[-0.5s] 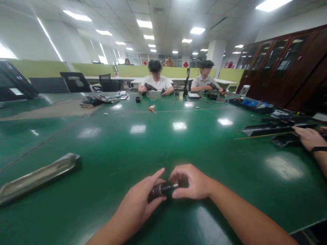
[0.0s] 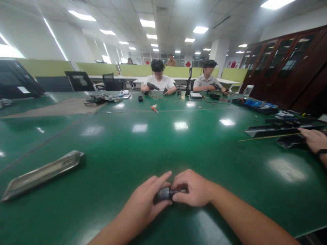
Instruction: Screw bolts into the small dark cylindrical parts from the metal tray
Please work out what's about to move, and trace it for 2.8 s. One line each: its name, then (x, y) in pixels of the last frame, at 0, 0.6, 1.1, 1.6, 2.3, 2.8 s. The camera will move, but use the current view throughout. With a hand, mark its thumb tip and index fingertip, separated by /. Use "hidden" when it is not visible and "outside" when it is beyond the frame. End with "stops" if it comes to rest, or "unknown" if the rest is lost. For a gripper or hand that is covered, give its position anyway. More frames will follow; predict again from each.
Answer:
dark cylindrical part with silver band: (164, 195) (164, 196) (163, 195) (163, 195) (161, 192) (159, 190)
left hand: (166, 199)/(170, 174) (166, 200)/(169, 192) (165, 199)/(168, 190) (165, 198)/(168, 190) (162, 195)/(165, 187) (161, 193)/(164, 184)
right hand: (173, 202)/(172, 200) (172, 201)/(171, 198) (172, 200)/(172, 198) (172, 199)/(172, 197) (174, 195)/(175, 195) (172, 192)/(174, 193)

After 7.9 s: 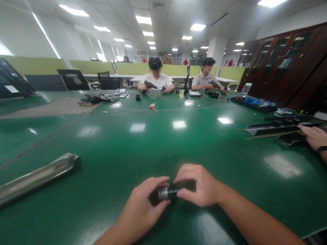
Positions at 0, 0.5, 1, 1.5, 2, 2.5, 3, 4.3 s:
dark cylindrical part with silver band: (164, 194) (170, 204) (169, 200) (169, 200) (168, 199) (167, 197) (165, 194) (164, 192)
left hand: (164, 199)/(169, 181) (170, 210)/(176, 193) (169, 207)/(175, 190) (169, 206)/(174, 191) (168, 205)/(174, 191) (166, 202)/(171, 188) (165, 199)/(170, 187) (165, 197)/(169, 184)
right hand: (177, 196)/(174, 187) (178, 196)/(190, 206) (179, 203)/(179, 205) (181, 202)/(182, 205) (181, 202)/(183, 204) (180, 201)/(183, 200) (182, 199)/(185, 198) (184, 195)/(188, 196)

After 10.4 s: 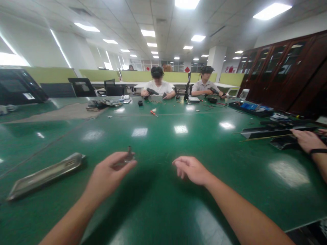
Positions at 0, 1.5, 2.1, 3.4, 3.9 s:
dark cylindrical part with silver band: (127, 158) (159, 191) (158, 191) (157, 189) (156, 188)
left hand: (137, 162)/(135, 157) (163, 197)/(167, 189) (162, 195)/(166, 187) (160, 192)/(164, 185) (159, 192)/(163, 186)
right hand: (174, 164)/(172, 167) (168, 195)/(168, 195) (169, 194)/(169, 195) (174, 193)/(172, 192) (175, 192)/(173, 191)

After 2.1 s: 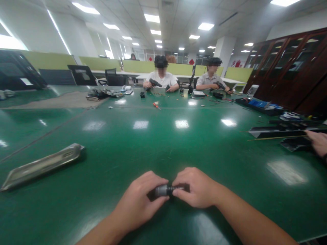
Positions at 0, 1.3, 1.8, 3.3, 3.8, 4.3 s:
dark cylindrical part with silver band: (162, 191) (161, 188) (161, 188) (116, 156) (90, 167) (33, 190)
small metal bolt: (179, 189) (179, 186) (180, 185) (182, 186) (180, 188) (172, 195)
left hand: (165, 194)/(170, 186) (163, 191)/(168, 184) (163, 191)/(167, 184) (117, 158)/(113, 154) unknown
right hand: (173, 193)/(173, 193) (178, 193)/(176, 191) (180, 191)/(178, 190) (185, 192)/(182, 191) (183, 195)/(180, 193) (173, 210)/(169, 198)

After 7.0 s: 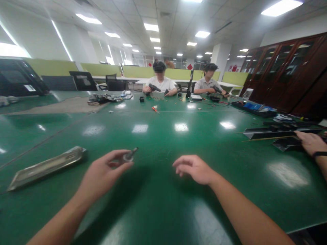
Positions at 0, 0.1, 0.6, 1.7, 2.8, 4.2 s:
dark cylindrical part with silver band: (128, 157) (153, 164) (161, 181) (163, 184) (160, 182) (104, 159)
left hand: (133, 163)/(131, 155) (156, 171)/(155, 161) (162, 188)/(165, 175) (164, 189)/(168, 181) (161, 186)/(164, 178) (106, 159)/(106, 157)
right hand: (178, 170)/(173, 169) (184, 159)/(177, 159) (172, 181)/(170, 180) (170, 186)/(176, 192) (174, 182)/(175, 186) (179, 193)/(179, 193)

